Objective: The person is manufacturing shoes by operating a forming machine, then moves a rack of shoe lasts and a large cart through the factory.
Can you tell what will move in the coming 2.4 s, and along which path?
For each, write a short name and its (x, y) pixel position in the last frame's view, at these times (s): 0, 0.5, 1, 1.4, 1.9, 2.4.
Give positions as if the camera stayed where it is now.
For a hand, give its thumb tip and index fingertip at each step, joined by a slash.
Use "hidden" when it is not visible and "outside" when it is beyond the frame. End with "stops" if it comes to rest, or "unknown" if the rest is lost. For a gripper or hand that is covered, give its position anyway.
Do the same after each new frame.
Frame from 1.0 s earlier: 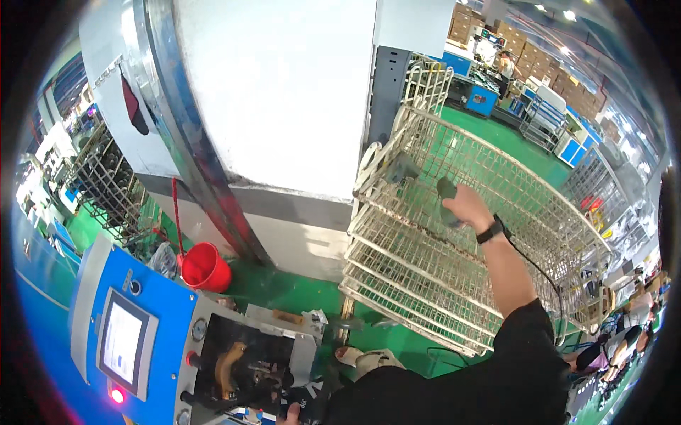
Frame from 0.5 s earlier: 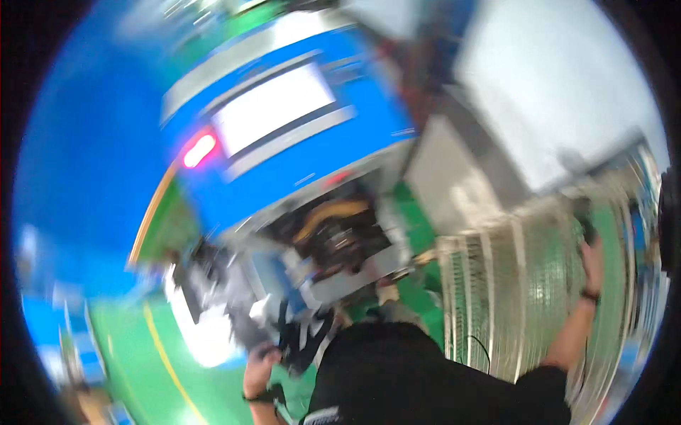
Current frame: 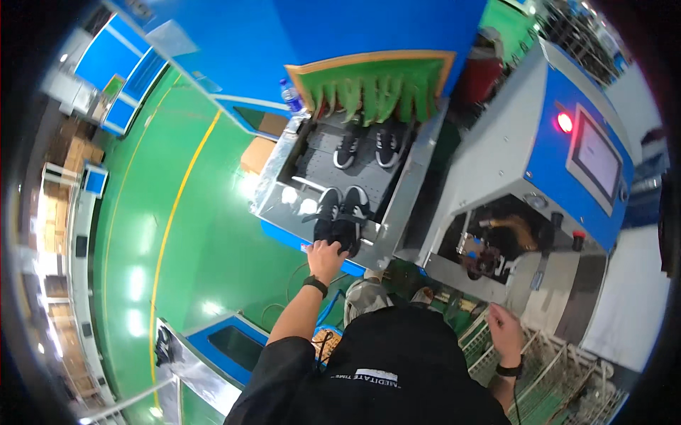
pair of black and white sneakers: (340, 218) (274, 339) outside hidden hidden hidden
black sneaker with white sole: (387, 143) (387, 143) (387, 143) (387, 143) (392, 136) (471, 220)
left hand: (345, 255)/(337, 250) (287, 358)/(278, 360) (241, 378)/(233, 377) (379, 194)/(368, 181) (391, 145)/(384, 140) (431, 233)/(439, 224)
right hand: (492, 316)/(497, 303) (459, 284)/(455, 270) (484, 250)/(482, 237) (523, 170)/(542, 151) (517, 180)/(534, 165) (447, 245)/(493, 214)

